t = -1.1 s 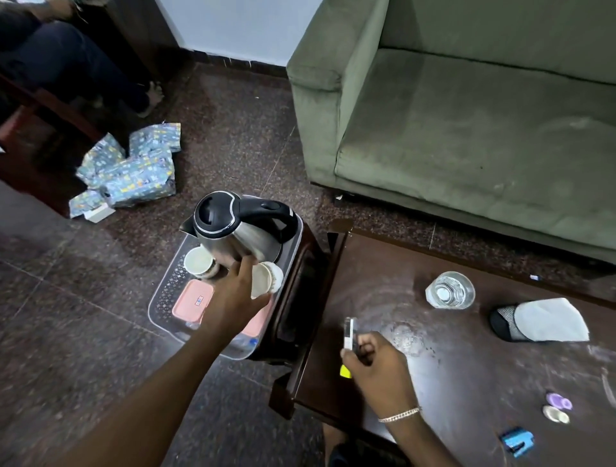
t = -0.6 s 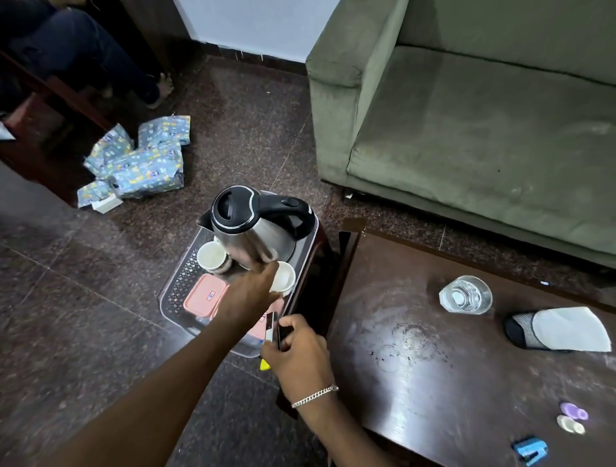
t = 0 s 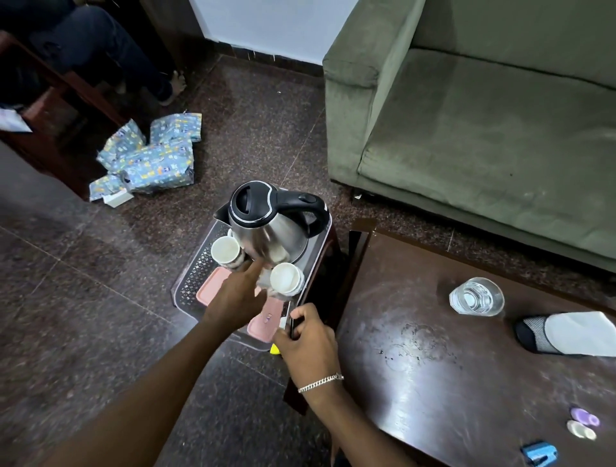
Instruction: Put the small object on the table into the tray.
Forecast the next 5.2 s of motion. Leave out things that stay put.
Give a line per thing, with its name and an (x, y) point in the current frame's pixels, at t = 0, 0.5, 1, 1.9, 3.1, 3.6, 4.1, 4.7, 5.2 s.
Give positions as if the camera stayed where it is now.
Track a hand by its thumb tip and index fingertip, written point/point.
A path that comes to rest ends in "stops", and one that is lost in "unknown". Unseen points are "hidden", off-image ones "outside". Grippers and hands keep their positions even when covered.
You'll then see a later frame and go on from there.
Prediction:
yellow and silver stapler: (283, 330) (274, 325) (266, 321) stops
small blue stapler: (540, 453) (540, 453) (540, 453) (540, 453) (457, 341) (248, 287) (236, 302) (235, 300) (231, 304)
small cream plastic clip: (581, 430) (581, 430) (581, 430) (581, 430) (510, 374) (302, 289) (276, 291) (249, 292) (249, 292)
left hand: (262, 293)/(267, 267) (248, 325)/(238, 329) (255, 302)/(253, 309) (539, 454)/(544, 422) (468, 353)/(457, 339) (257, 297)/(247, 290) (239, 308)/(226, 304) (246, 297)/(231, 294) (446, 337)/(430, 316)
right hand: (280, 330)/(295, 321) (271, 309)/(270, 300) (304, 309)/(314, 316) outside/(590, 453) (513, 374)/(525, 377) (303, 296)/(302, 288) (254, 289)/(250, 283) (271, 305)/(265, 274) (477, 384)/(486, 357)

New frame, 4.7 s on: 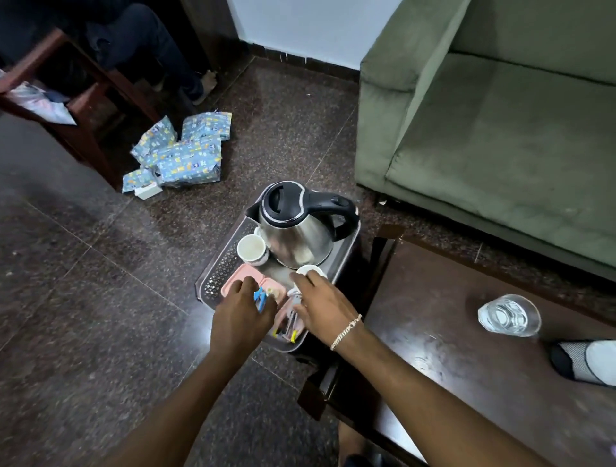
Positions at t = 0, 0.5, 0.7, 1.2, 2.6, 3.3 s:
small purple plastic clip: outside outside outside outside (293, 282) (240, 281)
left hand: (272, 297)/(258, 292) (482, 356)/(463, 332) (564, 409)/(548, 368) outside (259, 299)/(249, 281) (213, 294)/(218, 296)
right hand: (296, 306)/(293, 275) (511, 410)/(523, 381) (590, 455)/(609, 435) outside (295, 289)/(293, 279) (239, 283)/(244, 278)

